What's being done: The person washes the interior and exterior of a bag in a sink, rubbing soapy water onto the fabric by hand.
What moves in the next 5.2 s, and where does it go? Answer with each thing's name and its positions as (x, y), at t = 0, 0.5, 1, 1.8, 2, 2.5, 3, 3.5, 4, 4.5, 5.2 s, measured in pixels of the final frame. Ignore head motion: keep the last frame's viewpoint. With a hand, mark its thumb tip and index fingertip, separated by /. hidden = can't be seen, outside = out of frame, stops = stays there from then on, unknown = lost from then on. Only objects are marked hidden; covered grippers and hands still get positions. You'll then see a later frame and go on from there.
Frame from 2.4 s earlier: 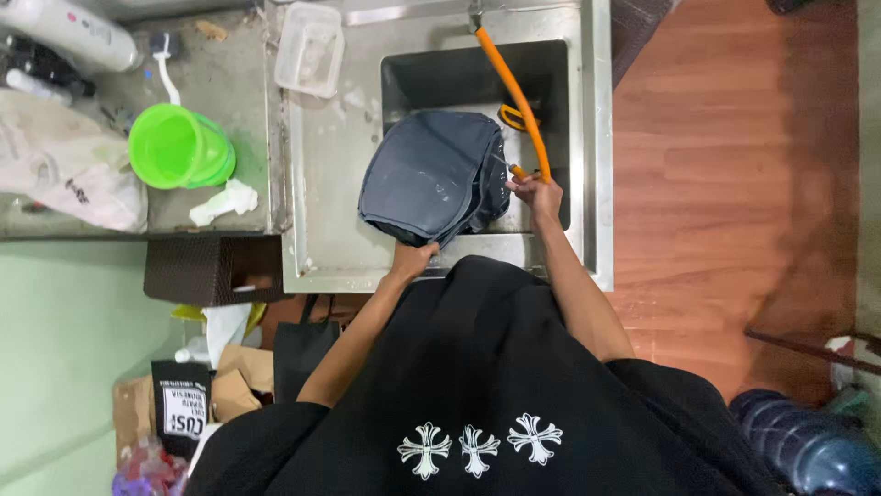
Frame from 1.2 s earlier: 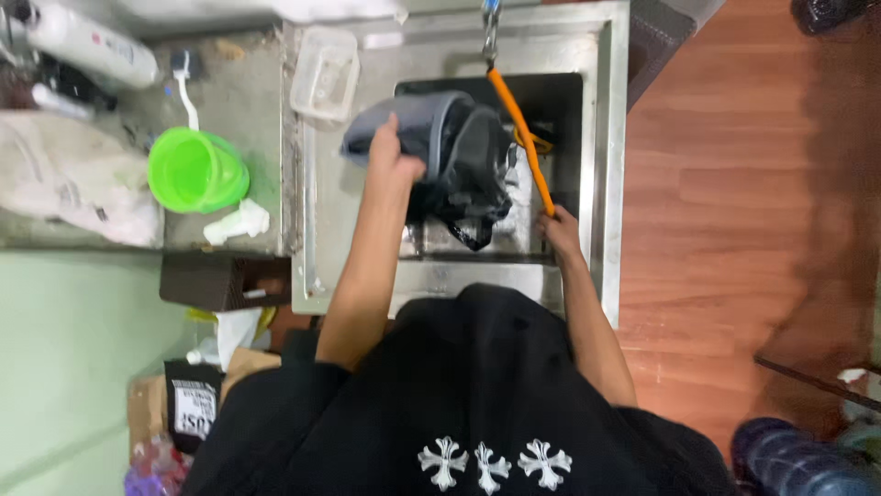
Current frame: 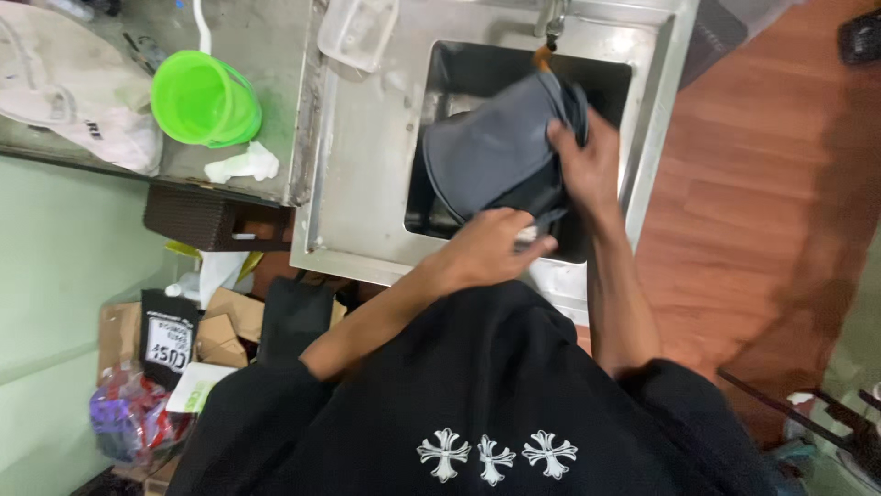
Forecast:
grey and black fabric bag: (498, 154) (407, 133) (408, 184) (448, 170) (444, 167) (457, 172) (410, 175) (399, 179) (388, 176) (386, 183) (389, 191)
small dark cleaning brush: hidden hidden (560, 210) (550, 208) (547, 207) (537, 205) (483, 182) (439, 210) (416, 222) (400, 255) (376, 39)
left hand: (551, 240)/(530, 232) (328, 155)/(318, 116) (297, 232)/(294, 215) (362, 215)/(371, 179) (401, 220)/(407, 174) (413, 115)/(402, 130) (309, 186)/(320, 209) (427, 202)/(424, 190) (356, 141)/(347, 154) (376, 219)/(374, 195) (379, 222)/(362, 197)
right hand: (552, 123)/(553, 129) (414, 45)/(401, 46) (540, 248)/(542, 244) (523, 145)/(527, 131) (520, 150)/(524, 135) (530, 208)/(535, 199) (461, 185)/(485, 162) (435, 213)/(442, 184) (423, 228)/(420, 222) (393, 255)/(395, 256) (385, 43)/(376, 34)

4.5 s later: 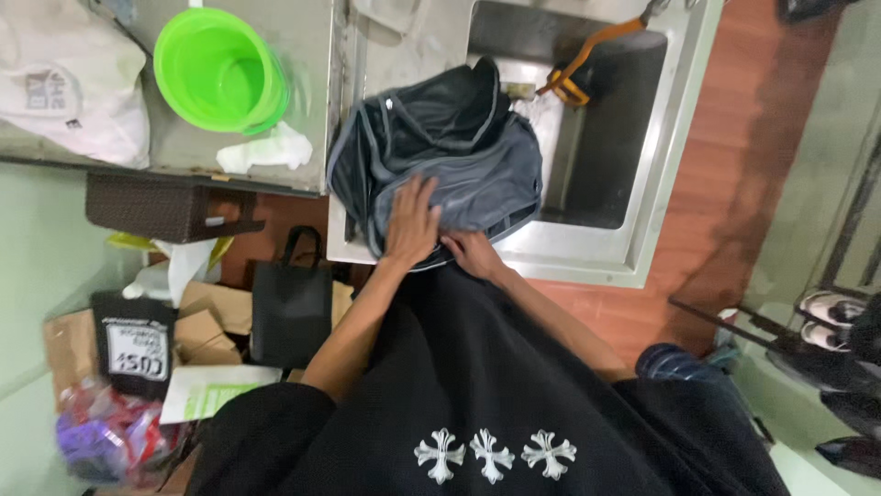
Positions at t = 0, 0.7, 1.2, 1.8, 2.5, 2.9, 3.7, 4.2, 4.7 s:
grey and black fabric bag: (435, 163) (435, 171) (434, 162) (452, 167) (457, 167) stops
small dark cleaning brush: (446, 237) outside (489, 69) (484, 199) (482, 201) (508, 183) (519, 181) (479, 189) (510, 185)
left hand: (438, 206)/(434, 179) (429, 205)/(402, 178) (428, 202)/(398, 168) (437, 213)/(406, 174) stops
right hand: (440, 238)/(439, 237) (442, 2)/outside (477, 61)/(495, 82) (483, 203)/(486, 200) (484, 201)/(479, 196) (512, 184)/(509, 181) (518, 187)/(516, 181) (485, 191)/(482, 188) (509, 190)/(506, 186)

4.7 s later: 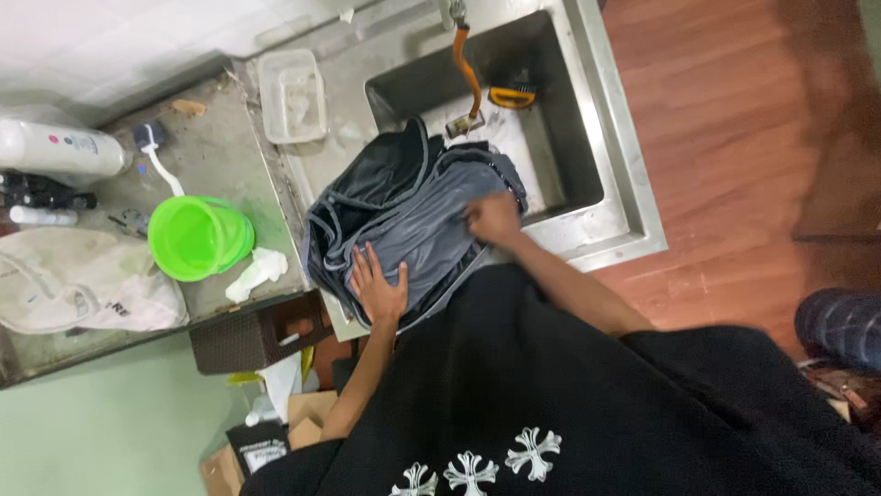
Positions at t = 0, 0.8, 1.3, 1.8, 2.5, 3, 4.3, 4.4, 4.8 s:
small dark cleaning brush: (468, 212) (491, 199) (462, 211) (443, 238) (455, 213) (448, 209) (408, 246) (413, 240) (437, 226)
right hand: (469, 217)/(466, 214) (495, 194)/(488, 198) (470, 212)/(462, 214) (446, 238)/(440, 237) (455, 213)/(449, 213) (447, 211)/(443, 210) (410, 246)/(404, 247) (414, 242)/(410, 243) (438, 225)/(434, 225)

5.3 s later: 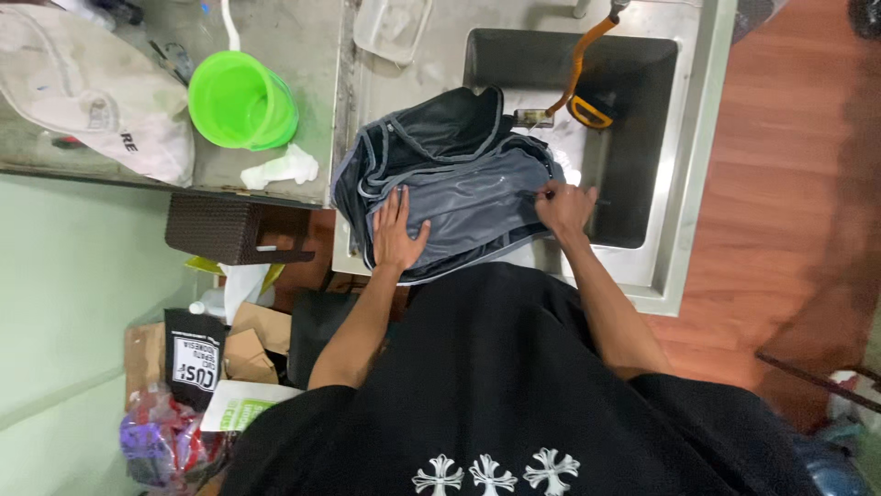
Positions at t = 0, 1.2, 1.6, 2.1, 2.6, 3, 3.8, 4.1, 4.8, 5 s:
small dark cleaning brush: (538, 194) (549, 137) (562, 136) (410, 21) (529, 204) (507, 197) (491, 213) (488, 190) (479, 199) (479, 186)
left hand: (427, 222)/(406, 187) (425, 229)/(404, 195) (427, 217)/(410, 185) (431, 213)/(414, 182) (427, 230)/(446, 212) (421, 223)/(427, 205) (414, 230)/(416, 227) (418, 229)/(419, 230) (415, 246)/(405, 197) (414, 245)/(403, 197)
right hand: (544, 197)/(540, 195) (550, 140)/(549, 135) (559, 138)/(559, 124) (411, 19)/(411, 27) (533, 208)/(528, 198) (516, 200)/(514, 193) (489, 218)/(488, 211) (488, 195)/(488, 186) (481, 199)/(481, 197) (481, 185)/(477, 188)

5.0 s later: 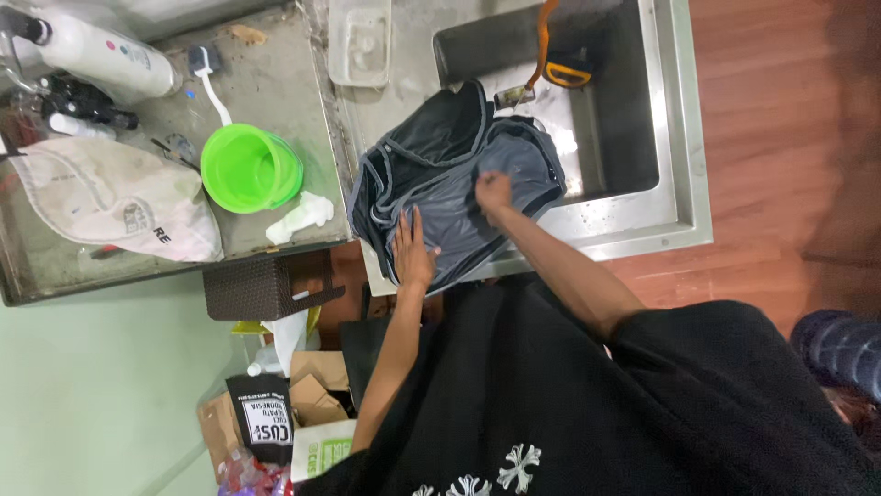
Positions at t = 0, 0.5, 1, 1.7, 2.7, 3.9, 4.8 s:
small dark cleaning brush: (482, 176) (493, 182) (468, 193) (481, 194) (472, 203) (463, 207) (482, 232)
left hand: (439, 250)/(415, 209) (440, 262)/(410, 211) (443, 261)/(412, 211) (446, 264)/(414, 215) (444, 263)/(414, 216) (455, 269)/(412, 239) (455, 265)/(412, 237)
right hand: (484, 175)/(481, 179) (495, 180)/(488, 180) (470, 196)/(467, 193) (480, 190)/(478, 192) (475, 205)/(471, 201) (468, 210)/(468, 214) (484, 233)/(478, 233)

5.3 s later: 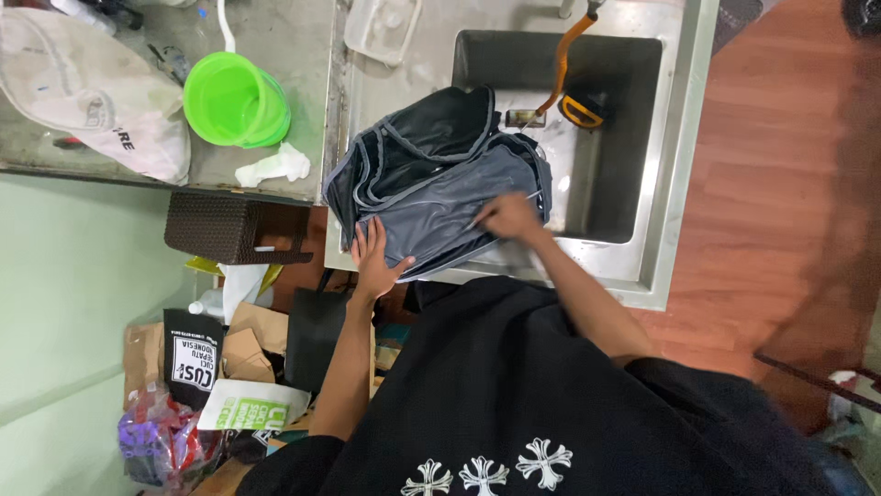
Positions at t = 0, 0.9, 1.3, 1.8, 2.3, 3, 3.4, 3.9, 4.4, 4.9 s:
small dark cleaning brush: (476, 222) (528, 197) (540, 186) (474, 213) (490, 203) (534, 126) (546, 109) (379, 15) (433, 127) (446, 229)
left hand: (415, 256)/(381, 216) (421, 261)/(381, 215) (419, 260)/(380, 215) (419, 258)/(381, 214) (418, 259)/(381, 215) (416, 261)/(378, 223) (413, 252)/(382, 214) (406, 249)/(383, 219) stops
right hand: (482, 222)/(473, 221) (531, 196)/(524, 196) (545, 185)/(537, 187) (484, 211)/(467, 208) (492, 209)/(483, 205) (541, 135)/(538, 132) (548, 122)/(549, 107) (388, 18)/(381, 15) (424, 119)/(428, 118) (445, 229)/(443, 226)

